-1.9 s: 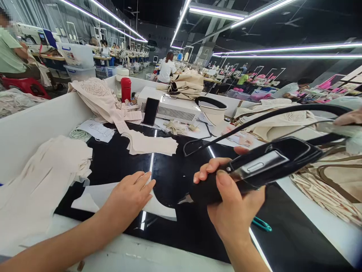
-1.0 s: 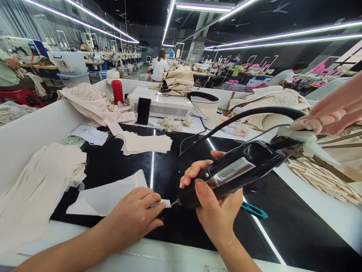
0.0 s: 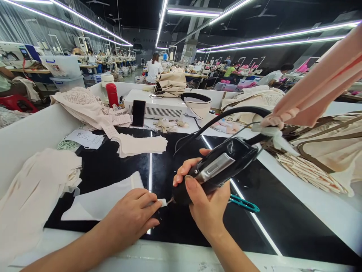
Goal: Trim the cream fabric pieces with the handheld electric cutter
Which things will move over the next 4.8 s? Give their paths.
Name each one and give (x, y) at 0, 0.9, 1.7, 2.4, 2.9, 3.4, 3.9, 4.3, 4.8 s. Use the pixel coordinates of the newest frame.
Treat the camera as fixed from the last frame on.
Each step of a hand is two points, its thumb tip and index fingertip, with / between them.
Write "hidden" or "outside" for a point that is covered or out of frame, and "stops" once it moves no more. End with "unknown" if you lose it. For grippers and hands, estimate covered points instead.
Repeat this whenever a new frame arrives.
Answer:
black handheld electric cutter: (215, 170) (209, 165) (214, 169) (214, 168) (214, 162) (197, 159) (208, 160) (205, 162) (199, 168)
left hand: (156, 220)/(162, 204) (157, 220)/(163, 204) (151, 202)/(157, 200) (145, 198)/(154, 202) (144, 203)/(154, 203) (148, 201)/(154, 203) (145, 202)/(154, 203) stops
right hand: (182, 172)/(201, 155) (179, 166)/(198, 150) (180, 170)/(199, 154) (183, 169)/(201, 153) (181, 164)/(198, 150) (168, 162)/(185, 147) (177, 161)/(193, 150) (178, 163)/(194, 148) (170, 168)/(188, 152)

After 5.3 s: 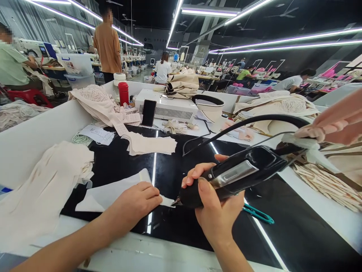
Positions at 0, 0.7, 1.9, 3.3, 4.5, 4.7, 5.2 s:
black handheld electric cutter: (233, 176) (229, 160) (192, 154) (198, 157) (199, 166) (198, 165) (200, 160)
cream fabric piece: (115, 193) (148, 198) (133, 208) stops
left hand: (151, 201)/(161, 204) (146, 199)/(149, 204) (153, 204)/(159, 188) stops
right hand: (197, 171)/(215, 158) (199, 157)/(212, 154) (171, 156)/(181, 152) (175, 160)/(186, 157) (175, 167)/(185, 163) (174, 166)/(183, 161) (175, 163)/(183, 158)

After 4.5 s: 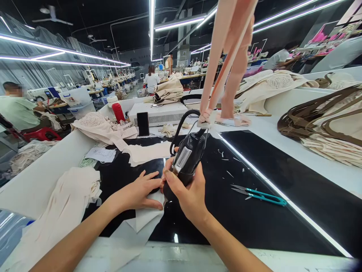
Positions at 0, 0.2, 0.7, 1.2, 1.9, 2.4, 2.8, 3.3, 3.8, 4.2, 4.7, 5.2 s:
black handheld electric cutter: (186, 162) (185, 162) (186, 157) (198, 170) (215, 172) (222, 176) (210, 158) (181, 145) (179, 147) (183, 151) (192, 152) (188, 156)
cream fabric piece: (140, 221) (141, 221) (142, 221) (158, 206) (152, 216) (151, 217) (152, 216) (153, 217) (152, 218) stops
left hand: (160, 210)/(165, 195) (160, 209)/(166, 194) (160, 210)/(165, 194) (153, 209)/(159, 211) (155, 190)/(163, 190) (153, 195)/(160, 194) (154, 197)/(162, 195) (154, 195)/(162, 197) (153, 196)/(161, 197) (152, 197)/(161, 198) (161, 202)/(166, 202) (159, 206)/(164, 209)
right hand: (164, 168)/(174, 162) (164, 168)/(173, 162) (166, 165)/(173, 158) (174, 170)/(186, 157) (186, 175)/(198, 159) (192, 178)/(203, 162) (181, 161)/(194, 148) (161, 149)/(173, 138) (160, 151)/(171, 140) (163, 155)/(175, 143) (171, 157)/(183, 144) (165, 160)/(177, 148)

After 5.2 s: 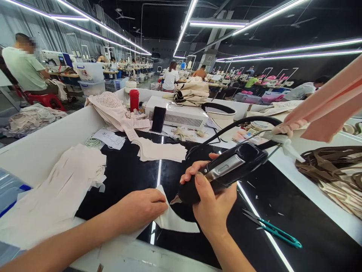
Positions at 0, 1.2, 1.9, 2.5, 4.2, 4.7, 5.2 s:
black handheld electric cutter: (223, 172) (263, 193) (261, 201) (233, 190) (216, 169) (258, 175) (258, 175)
cream fabric piece: (150, 221) (149, 214) (137, 210) (135, 211) hidden hidden (149, 170)
left hand: (162, 208)/(166, 213) (164, 211)/(170, 216) (167, 225)/(174, 229) (162, 224)/(175, 226) unknown
right hand: (193, 168)/(209, 158) (223, 186)/(244, 174) (224, 196)/(247, 184) (207, 187)/(228, 176) (220, 201)/(255, 184) unknown

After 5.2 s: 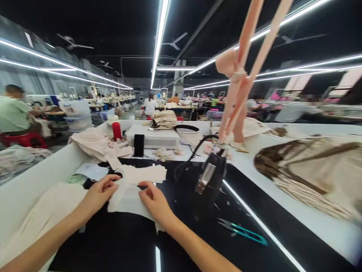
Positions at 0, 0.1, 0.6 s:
cream fabric piece: (129, 196) (127, 187) (143, 173)
right hand: (138, 192)/(136, 188) (140, 186)/(138, 183) (154, 165)/(155, 163)

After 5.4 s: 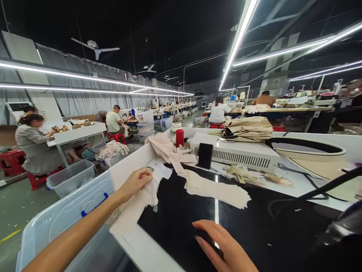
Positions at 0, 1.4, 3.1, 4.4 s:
black handheld electric cutter: (345, 230) (345, 230) outside (305, 247)
cream fabric piece: (137, 200) (179, 242) (193, 239) (191, 237)
left hand: (154, 176)/(151, 181) (193, 211)/(182, 225) outside outside
right hand: (198, 236)/(192, 225) (177, 266)/outside (326, 243)/outside (265, 252)/(294, 224)

